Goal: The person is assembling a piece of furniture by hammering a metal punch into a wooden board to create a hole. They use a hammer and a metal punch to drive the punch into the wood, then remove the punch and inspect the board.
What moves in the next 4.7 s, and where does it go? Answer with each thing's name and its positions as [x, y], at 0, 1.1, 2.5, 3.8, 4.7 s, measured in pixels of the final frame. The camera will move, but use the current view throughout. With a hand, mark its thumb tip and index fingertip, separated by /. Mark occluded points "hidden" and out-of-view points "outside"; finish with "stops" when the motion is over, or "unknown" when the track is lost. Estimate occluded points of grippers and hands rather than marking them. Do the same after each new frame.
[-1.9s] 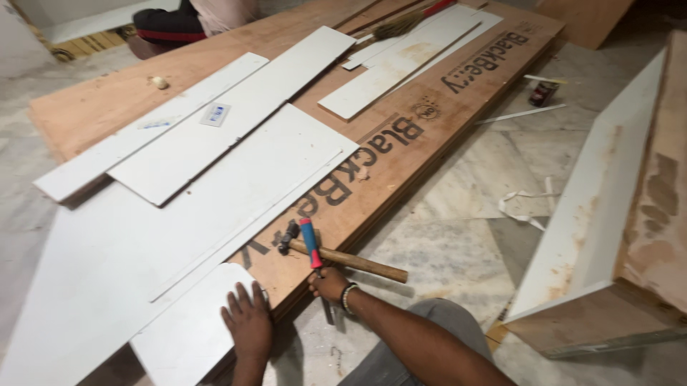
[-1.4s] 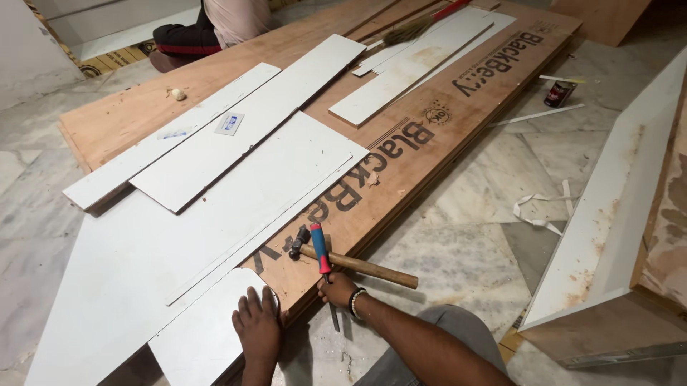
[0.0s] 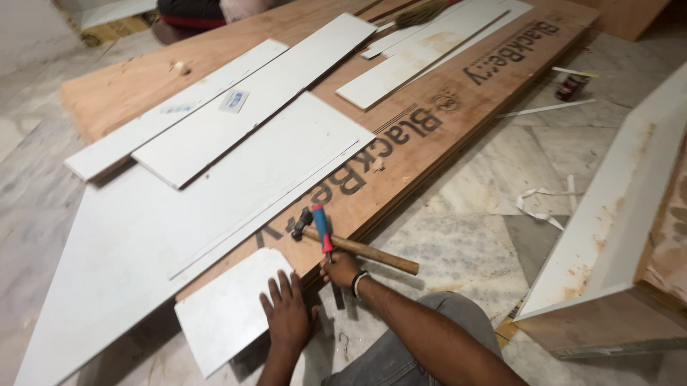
small white-faced plywood board with rounded corners: [232, 309] [245, 315] [233, 289] [244, 276] [255, 268]
left hand: [317, 307]/[292, 271] [277, 321]/[270, 292] [257, 277]/[246, 268] [258, 274]/[246, 265] [231, 266]/[213, 260]
right hand: [323, 263]/[323, 266] [313, 262]/[313, 267] [295, 240]/[299, 233] [307, 257]/[304, 236] [290, 238]/[290, 232]

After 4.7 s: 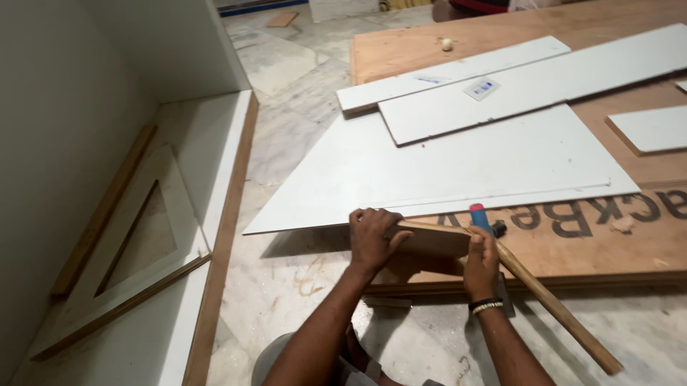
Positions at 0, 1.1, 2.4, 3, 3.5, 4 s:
small white-faced plywood board with rounded corners: [427, 247] [460, 252] [466, 256] [470, 254] [473, 267] [433, 330]
left hand: [411, 233]/[399, 220] [438, 231]/[430, 228] [459, 226]/[455, 196] [463, 236]/[448, 181] [460, 237]/[447, 190] [379, 323]/[343, 283]
right hand: [472, 238]/[473, 232] [482, 230]/[521, 201] [518, 226]/[527, 214] [515, 229]/[528, 213] [514, 232]/[529, 216] [454, 276]/[476, 217]

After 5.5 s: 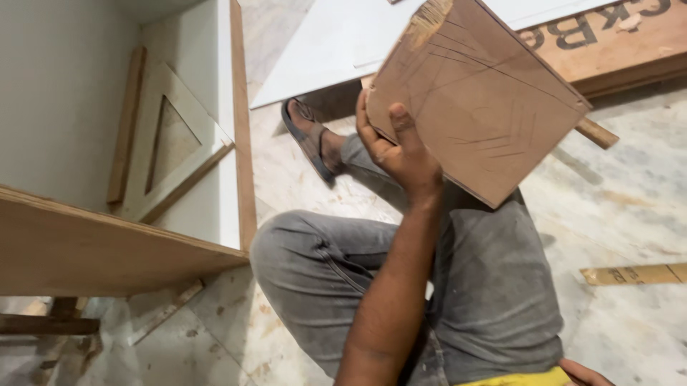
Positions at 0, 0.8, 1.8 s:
small white-faced plywood board with rounded corners: [476, 99] [425, 133] [430, 161]
left hand: [394, 107]/[365, 95] [352, 135]/[320, 124] [359, 157]/[329, 146]
right hand: [557, 325]/[533, 314] [552, 372]/[520, 374] [587, 356]/[543, 358]

